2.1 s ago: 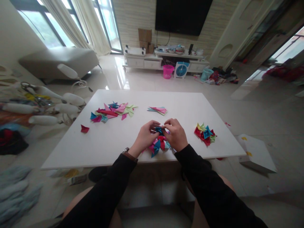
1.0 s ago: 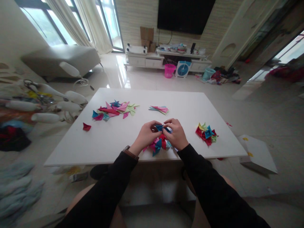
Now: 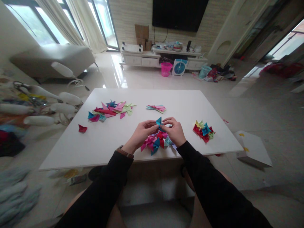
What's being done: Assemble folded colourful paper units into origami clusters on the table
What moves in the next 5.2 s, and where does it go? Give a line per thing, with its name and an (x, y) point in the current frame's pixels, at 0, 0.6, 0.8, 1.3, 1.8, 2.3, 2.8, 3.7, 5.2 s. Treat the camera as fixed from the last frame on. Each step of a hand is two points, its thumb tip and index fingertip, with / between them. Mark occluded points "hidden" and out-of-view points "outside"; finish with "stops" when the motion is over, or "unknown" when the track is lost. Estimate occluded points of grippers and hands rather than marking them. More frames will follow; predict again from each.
blue origami unit: (159, 122) (160, 122) (161, 123) (160, 125) (160, 123) (171, 122) (204, 123) hidden hidden
red origami unit: (82, 129) (82, 129) (82, 129) (82, 129) (82, 129) (82, 129) (82, 129) (82, 129) (93, 127)
left hand: (160, 126)/(159, 124) (161, 127)/(160, 124) (161, 127)/(160, 124) (160, 125)/(160, 123) (161, 126)/(160, 124) (160, 127)/(157, 123) (156, 126)/(154, 122) (131, 128)/(138, 131) (94, 132)/(94, 132)
right hand: (159, 125)/(161, 127) (159, 125)/(161, 126) (160, 126)/(162, 128) (166, 120)/(165, 124) (160, 127)/(162, 127) (174, 124)/(173, 126) (206, 122)/(206, 123) (217, 178)/(214, 175) unknown

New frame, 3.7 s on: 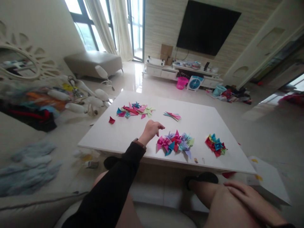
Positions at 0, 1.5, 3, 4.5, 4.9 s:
red origami unit: (112, 121) (122, 120) (180, 140) (179, 138) (179, 137)
left hand: (159, 126)/(165, 130) (123, 124)/(123, 124) (176, 143)/(178, 144) (178, 140)/(178, 136) (178, 138)/(177, 135)

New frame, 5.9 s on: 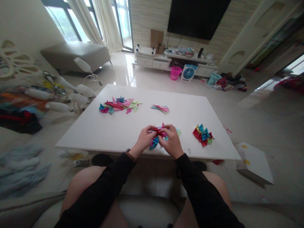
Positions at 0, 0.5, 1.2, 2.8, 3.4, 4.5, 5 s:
red origami unit: (159, 132) (159, 133) (158, 132) hidden (211, 137) hidden hidden
teal origami unit: (111, 111) (111, 111) (111, 111) (111, 111) (111, 111) (111, 111) (118, 110)
left hand: (157, 133)/(158, 130) (157, 134)/(159, 132) (157, 135)/(159, 132) (159, 133)/(159, 131) (155, 132)/(156, 130) (117, 119)/(119, 120) unknown

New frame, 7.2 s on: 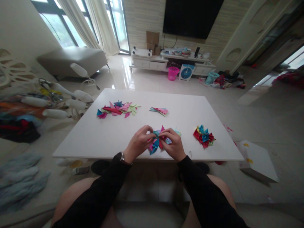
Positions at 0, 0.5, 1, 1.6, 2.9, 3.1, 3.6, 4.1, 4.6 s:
teal origami unit: (157, 134) (157, 133) (159, 128) (161, 127) (160, 132) (162, 132) (205, 127) (203, 130) hidden
left hand: (155, 138)/(156, 138) (153, 136)/(155, 137) (153, 139)/(148, 139) (149, 145)/(146, 143) (161, 135)/(158, 131) (161, 138)/(158, 130) (154, 134)/(153, 127) (148, 131)/(148, 126) (146, 131)/(145, 138)
right hand: (161, 138)/(158, 138) (162, 138)/(158, 138) (165, 134)/(161, 134) (166, 133)/(163, 133) (162, 133)/(162, 134) (165, 133)/(164, 134) (207, 128)/(207, 128) (205, 131)/(206, 130) (202, 168)/(202, 170)

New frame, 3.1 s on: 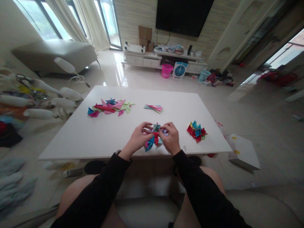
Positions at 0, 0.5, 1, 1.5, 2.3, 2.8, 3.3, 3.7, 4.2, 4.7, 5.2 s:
teal origami unit: (157, 128) (198, 122) (196, 125) hidden hidden hidden hidden hidden hidden hidden hidden
magenta origami unit: (95, 114) (95, 114) (95, 114) (95, 114) (95, 114) (93, 114) (100, 115) (150, 128) (156, 128) stops
left hand: (156, 134)/(153, 127) (149, 130)/(148, 123) (143, 128)/(143, 123) (140, 128)/(140, 135) (105, 113)/(111, 117) (93, 119)/(92, 115) (104, 117)/(104, 116) (150, 125)/(151, 127) (154, 128)/(156, 129) (155, 131)/(157, 131) (155, 126)/(152, 123)
right hand: (160, 129)/(159, 130) (200, 123)/(200, 123) (198, 126)/(199, 125) (195, 161)/(195, 162) (201, 174)/(199, 172) unknown

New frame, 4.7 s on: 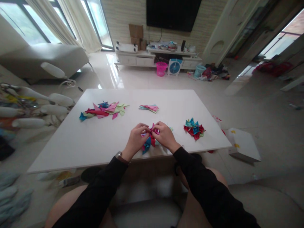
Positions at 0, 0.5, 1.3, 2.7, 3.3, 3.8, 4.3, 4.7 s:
magenta origami unit: (151, 130) (150, 128) (194, 128) (189, 134) stops
pink folded paper triangle: (113, 107) (113, 107) (113, 107) (113, 107) (111, 107) (104, 107) (150, 118) (149, 118)
left hand: (149, 133)/(151, 133) (148, 128)/(145, 125) (144, 128)/(142, 126) (123, 121)/(124, 119) (113, 117)/(113, 114) (108, 109)/(109, 107) (141, 122)/(139, 120) (139, 121)/(133, 120)
right hand: (152, 132)/(152, 134) (152, 130)/(152, 130) (196, 129)/(196, 129) (160, 127)/(160, 127) (151, 126)/(151, 128) (151, 126)/(151, 128) (151, 116)/(151, 117) (151, 117)/(152, 119)

